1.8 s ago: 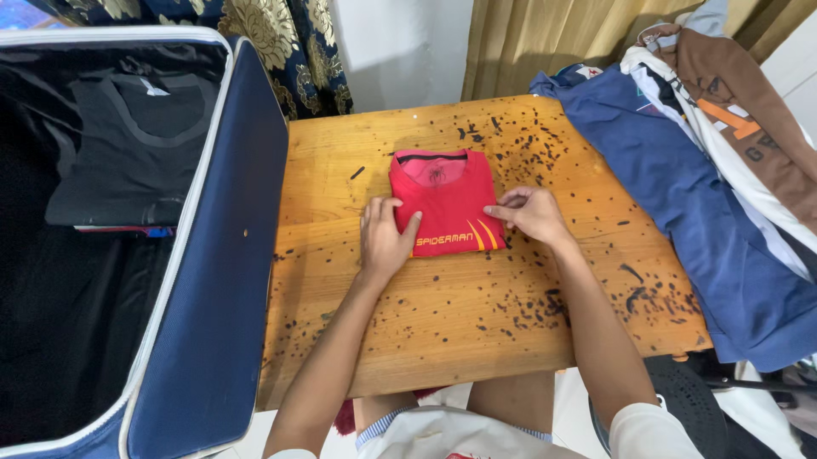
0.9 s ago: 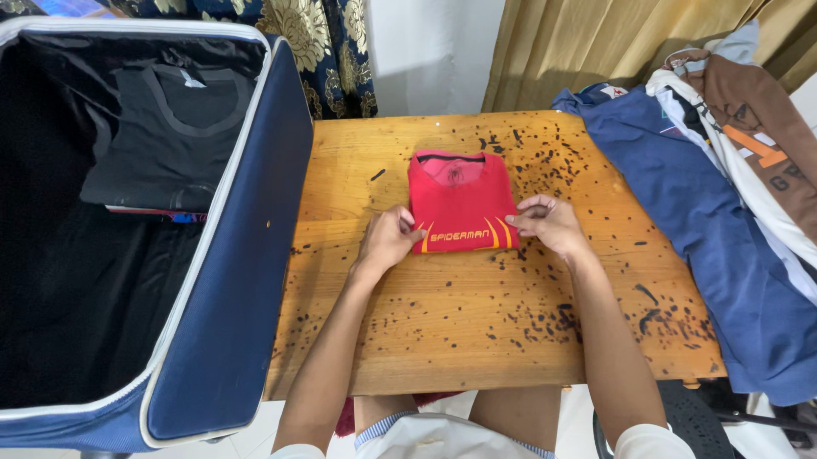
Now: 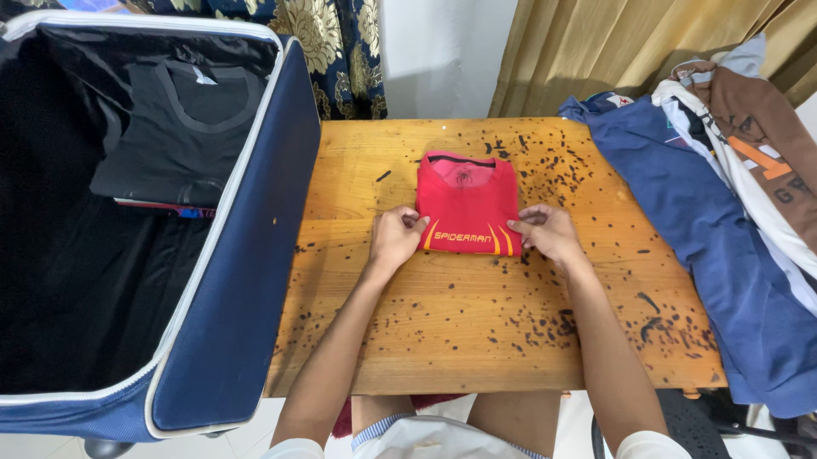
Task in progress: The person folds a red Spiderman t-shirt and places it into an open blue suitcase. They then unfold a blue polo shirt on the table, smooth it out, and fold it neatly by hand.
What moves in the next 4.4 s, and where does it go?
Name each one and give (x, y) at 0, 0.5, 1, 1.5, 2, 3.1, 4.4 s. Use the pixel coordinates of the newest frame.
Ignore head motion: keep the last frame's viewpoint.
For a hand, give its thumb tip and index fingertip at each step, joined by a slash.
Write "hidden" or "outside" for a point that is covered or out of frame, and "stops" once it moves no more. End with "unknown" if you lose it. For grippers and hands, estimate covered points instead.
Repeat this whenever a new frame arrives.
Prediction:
left hand: (426, 219)/(417, 219) (432, 217)/(418, 192) (445, 231)/(426, 194) (446, 230)/(427, 194) (444, 228)/(424, 192) (443, 232)/(423, 194) (414, 169)/(399, 157)
right hand: (510, 223)/(518, 218) (511, 212)/(522, 196) (466, 247)/(472, 204) (464, 184)/(466, 172) (420, 149)/(418, 145) (507, 182)/(510, 166) (487, 233)/(494, 197)

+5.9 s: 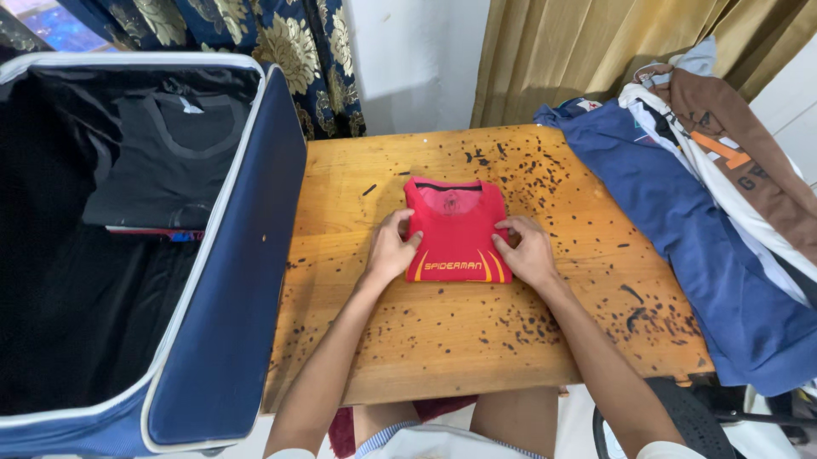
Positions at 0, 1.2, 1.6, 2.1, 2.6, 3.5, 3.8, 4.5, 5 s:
red Spiderman t-shirt: (456, 231) (443, 259) (429, 265) (434, 281) (433, 270) (326, 217) (265, 215) (140, 190) (139, 148)
left hand: (420, 235)/(412, 214) (402, 275)/(405, 234) (382, 290)/(383, 241) (372, 306)/(374, 250) (366, 297)/(370, 232) (246, 233)/(260, 168) (180, 230)/(198, 167) (63, 205)/(80, 154) (86, 153)/(90, 112)
right hand: (496, 238)/(500, 226) (487, 261)/(483, 237) (481, 263)/(469, 238) (498, 271)/(478, 238) (503, 269)/(477, 221) (409, 221)/(391, 168) (347, 221)/(333, 166) (222, 186)/(208, 148) (214, 140)/(191, 117)

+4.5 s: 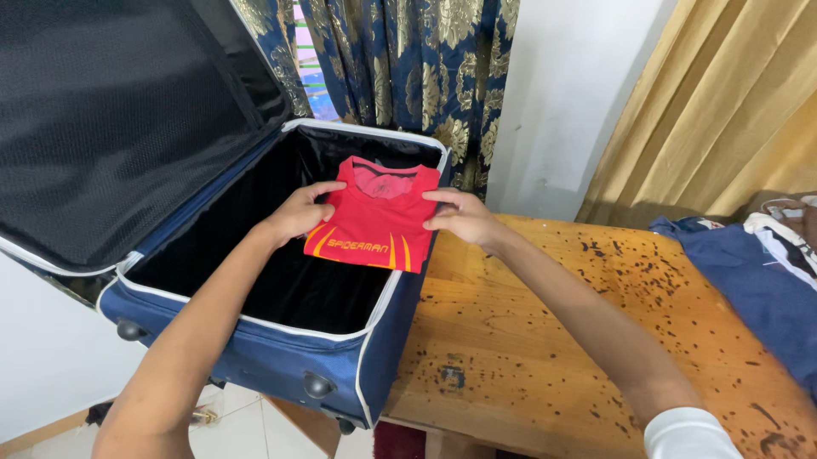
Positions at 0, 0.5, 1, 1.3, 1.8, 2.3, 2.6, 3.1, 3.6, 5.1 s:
red Spiderman t-shirt: (377, 215) (368, 192) (373, 191) (379, 197) (376, 196) (373, 191) (375, 194) (382, 204) stops
left hand: (328, 214)/(344, 187) (332, 189)/(343, 165) (342, 192)/(352, 168) (345, 198)/(356, 179) (398, 217)/(365, 177) (400, 218)/(358, 173) (400, 214)/(363, 176) (413, 168)/(412, 166) (479, 213)/(481, 215) (623, 365)/(621, 361)
right hand: (430, 224)/(424, 199) (420, 196)/(408, 178) (413, 190)/(411, 184) (423, 201)/(416, 190) (417, 210)/(410, 200) (414, 209)/(409, 184) (408, 204)/(408, 183) (442, 173)/(444, 166) (524, 215)/(524, 212) (759, 411)/(758, 402)

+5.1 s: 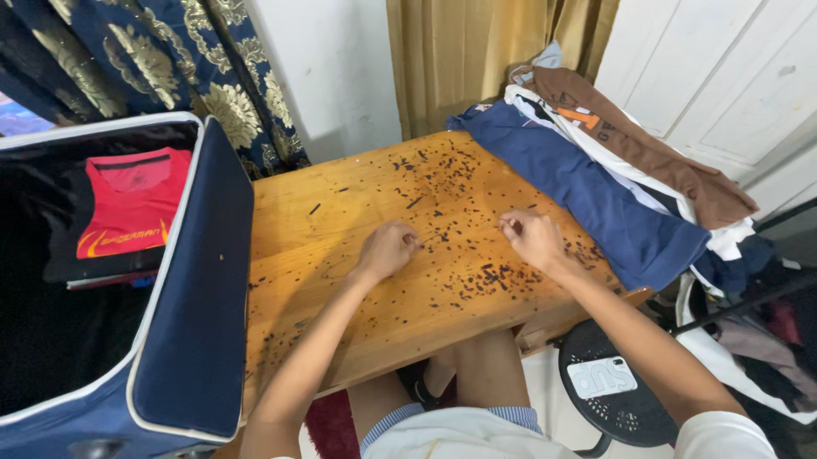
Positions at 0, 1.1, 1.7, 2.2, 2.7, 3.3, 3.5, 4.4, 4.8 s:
blue long-sleeved polo shirt: (574, 187) (582, 176) (575, 176) (547, 193) (493, 221) (481, 223) (473, 226) (429, 228) (426, 228)
left hand: (414, 242)/(414, 240) (554, 175)/(555, 153) (560, 190)/(554, 167) (533, 203)/(523, 186) (472, 213)/(462, 204) (455, 240)/(464, 231) (445, 234)/(446, 231) (371, 257)/(382, 213) (365, 275)/(352, 227)
right hand: (504, 226)/(503, 221) (592, 199)/(616, 181) (581, 209)/(602, 190) (554, 228)/(568, 213) (515, 225)/(516, 220) (500, 208)/(471, 187) (492, 215)/(471, 192) (422, 249)/(438, 231) (520, 259)/(506, 214)

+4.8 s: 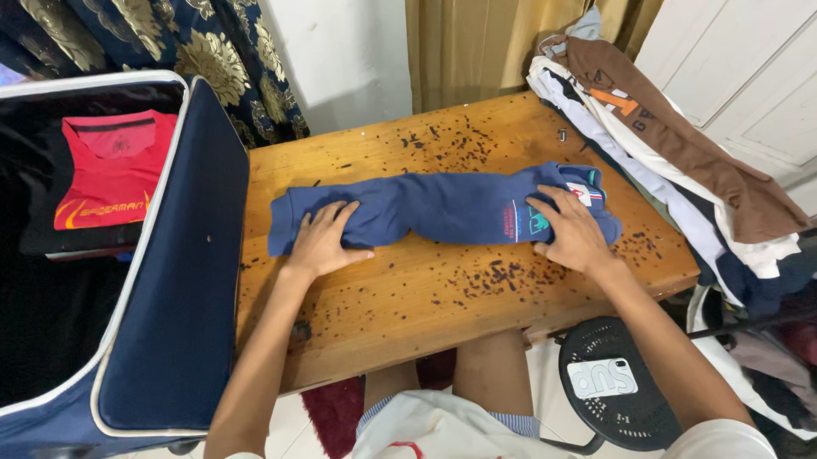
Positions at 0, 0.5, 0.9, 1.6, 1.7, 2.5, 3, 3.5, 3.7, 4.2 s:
blue long-sleeved polo shirt: (437, 209) (437, 220) (445, 217) (437, 205) (437, 206) (444, 225) (441, 219) (433, 212) (434, 215) (437, 196)
left hand: (367, 255)/(356, 202) (347, 230)/(339, 230) (345, 204)/(343, 212) (360, 197)/(343, 190) (363, 203)/(344, 192) (352, 270)/(349, 220) (309, 166)/(311, 154) (330, 186)/(315, 172) (330, 187)/(313, 171) (330, 170)/(309, 153)
right hand: (537, 250)/(526, 200) (553, 204)/(546, 197) (550, 169)/(553, 169) (494, 190)/(498, 160) (493, 190)/(496, 160) (510, 196)/(505, 174) (508, 147)/(506, 140) (474, 170)/(471, 155) (478, 140)/(477, 133) (453, 120)/(458, 104)

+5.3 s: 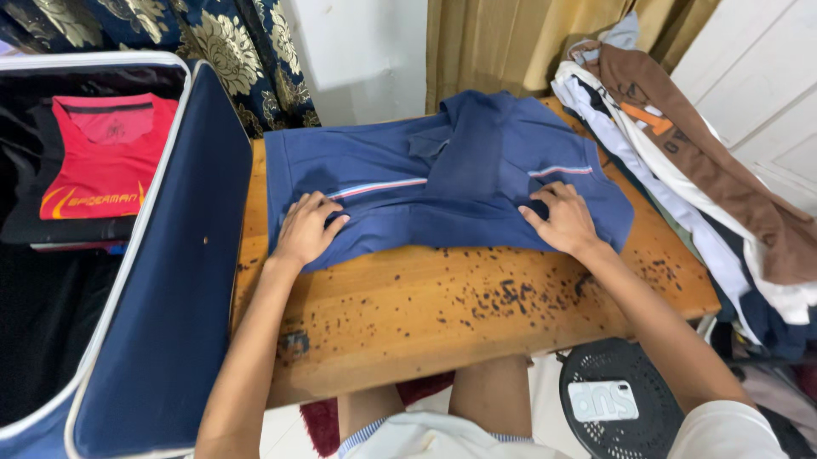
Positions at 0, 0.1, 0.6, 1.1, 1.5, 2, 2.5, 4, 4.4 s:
blue long-sleeved polo shirt: (444, 185) (444, 189) (447, 221) (446, 231) (448, 246) (443, 252) (451, 239) (444, 235) (441, 230)
left hand: (345, 219)/(339, 211) (340, 223)/(335, 219) (342, 316)/(329, 317) (385, 304)/(371, 279) (391, 331)/(374, 306) (434, 234)/(435, 228) (351, 100)/(354, 105) (329, 153)/(301, 130) (327, 147)/(300, 128)
right hand: (525, 210)/(534, 199) (528, 223)/(536, 217) (555, 282)/(561, 282) (521, 271)/(522, 245) (532, 291)/(533, 268) (522, 191)/(517, 175) (487, 125)/(485, 125) (468, 128)/(484, 104) (473, 119)/(484, 102)

